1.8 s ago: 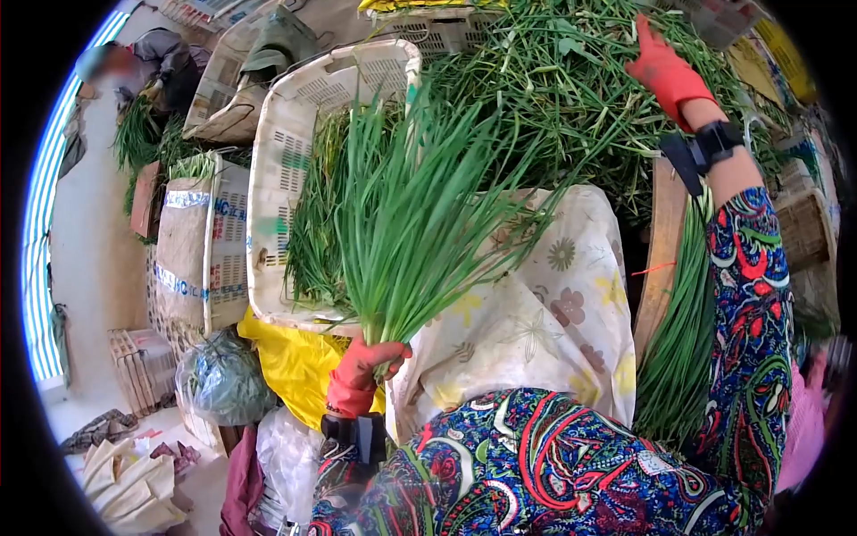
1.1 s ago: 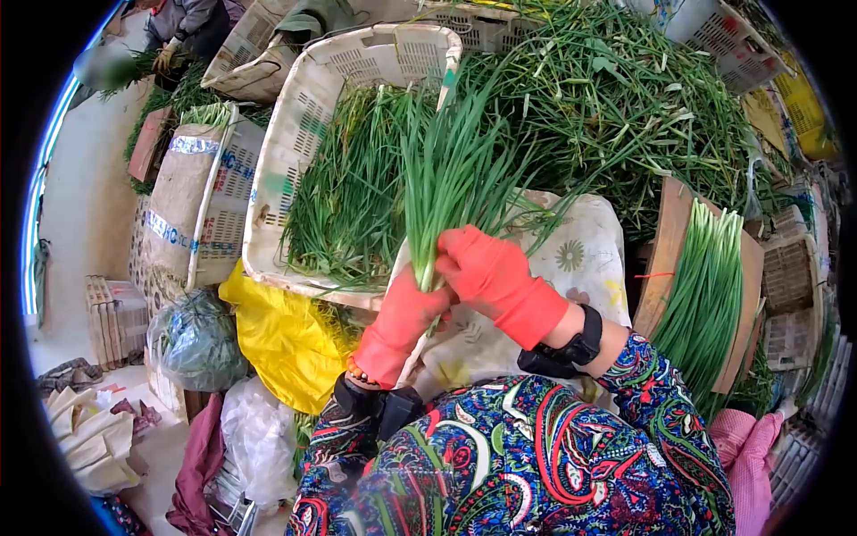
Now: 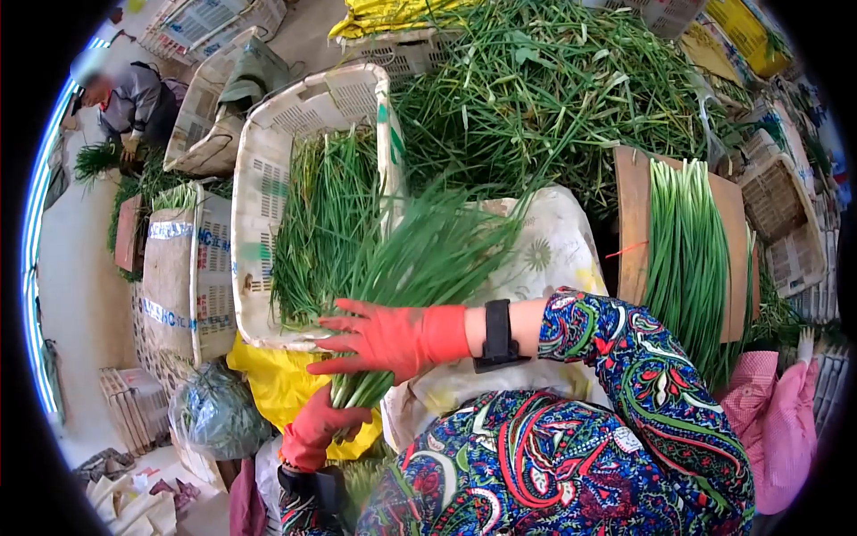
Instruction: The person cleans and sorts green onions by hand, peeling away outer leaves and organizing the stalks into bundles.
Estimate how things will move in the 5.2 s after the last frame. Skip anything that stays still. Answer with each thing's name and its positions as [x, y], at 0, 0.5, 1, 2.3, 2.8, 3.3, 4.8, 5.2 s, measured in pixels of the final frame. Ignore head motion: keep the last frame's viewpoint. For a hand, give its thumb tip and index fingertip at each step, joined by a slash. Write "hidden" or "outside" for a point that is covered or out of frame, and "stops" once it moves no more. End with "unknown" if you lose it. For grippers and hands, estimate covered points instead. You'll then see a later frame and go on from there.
bunch of trimmed green onions: [408, 275] [373, 328] [493, 255] [618, 279] [718, 256] [723, 252] hidden hidden
left hand: [371, 416]/[367, 399] [328, 410]/[332, 383] [367, 254]/[377, 238] [593, 200]/[593, 194] [610, 167]/[620, 141] [677, 228]/[711, 233] [586, 176]/[576, 142] [291, 264]/[296, 258]
right hand: [389, 377]/[313, 370] [409, 305]/[349, 281] [557, 253]/[518, 188] [629, 348]/[592, 333] [719, 280]/[739, 272] [698, 258]/[734, 242] [550, 138]/[547, 92] [384, 190]/[380, 181]

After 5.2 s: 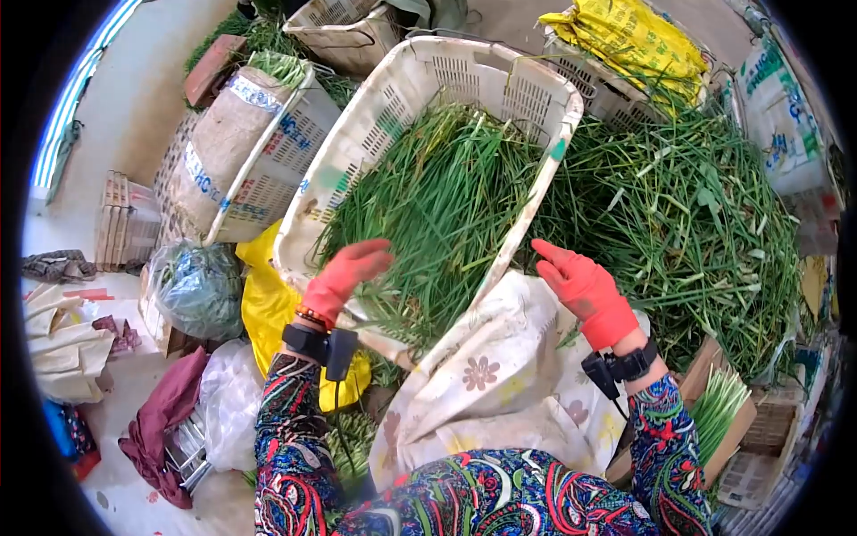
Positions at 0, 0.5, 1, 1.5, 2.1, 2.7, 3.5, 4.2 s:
bunch of green onions with wilted outer leaves: hidden [430, 165] [437, 159] [382, 183] [334, 166] outside [653, 320] [656, 257]
left hand: [388, 256]/[393, 245] [441, 148]/[411, 117] [435, 148]/[419, 123] [379, 191]/[378, 178] [367, 222]/[354, 185] [498, 366]/[581, 312] [407, 329]/[402, 265] [254, 250]/[272, 233]
right hand: [544, 266]/[541, 247] [502, 181]/[505, 180] [503, 178]/[501, 172] [478, 187]/[487, 137] [337, 217]/[369, 112] unknown

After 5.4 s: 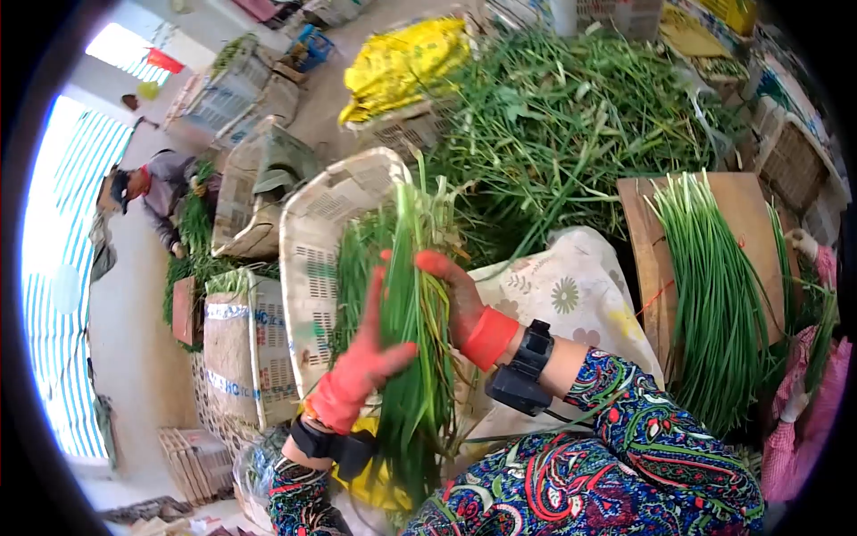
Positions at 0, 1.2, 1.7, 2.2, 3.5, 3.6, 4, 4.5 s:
bunch of green onions with wilted outer leaves: [415, 328] [497, 285] [435, 250] [421, 334] [423, 333] [425, 324] stops
left hand: [411, 349]/[375, 272] [505, 254]/[511, 266] [398, 346]/[397, 322] [396, 428]/[392, 406] [402, 417]/[403, 410] [401, 410]/[404, 408] [395, 413]/[395, 405] [400, 413]/[400, 424]
right hand: [429, 251]/[390, 254] [505, 245]/[489, 253] [510, 194]/[479, 197] [491, 187]/[477, 196] [458, 309]/[480, 321] [468, 301]/[490, 305] [538, 128]/[540, 111] [462, 293]/[471, 293]

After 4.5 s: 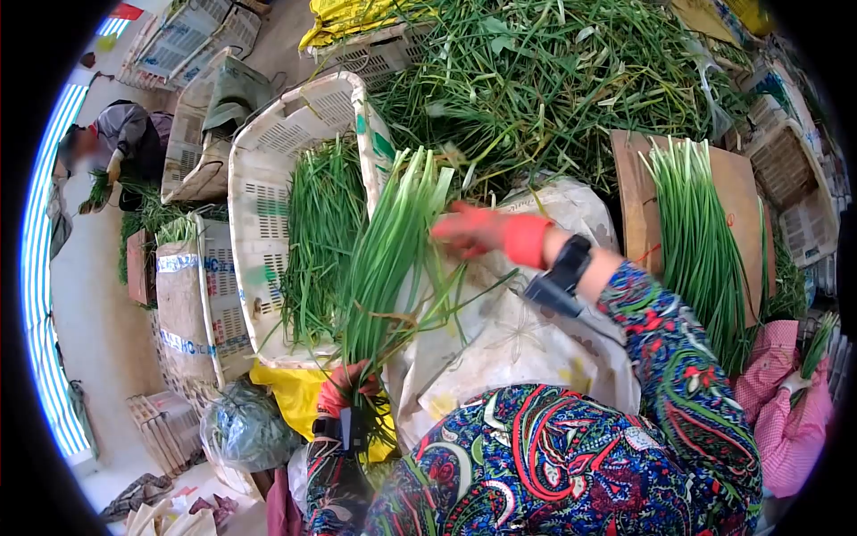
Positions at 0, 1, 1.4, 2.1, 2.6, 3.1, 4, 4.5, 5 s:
bunch of green onions with wilted outer leaves: [386, 261] [378, 262] [347, 241] [320, 161] [453, 269] [450, 286] [438, 337] [413, 336] [413, 341]
left hand: [367, 364]/[368, 376] [338, 352]/[339, 352] [306, 314]/[308, 313] [236, 264]/[238, 195] [414, 405]/[404, 350] [404, 340]/[449, 322] [435, 413]/[432, 374] [400, 391]/[428, 360] [398, 380]/[430, 356]
right hand: [441, 226]/[447, 228] [504, 232]/[497, 178] [403, 293]/[407, 282] [434, 209]/[421, 237] [464, 189]/[424, 181] [510, 148]/[447, 150] [539, 36]/[517, 30] [446, 327]/[458, 311] [404, 278]/[403, 242]

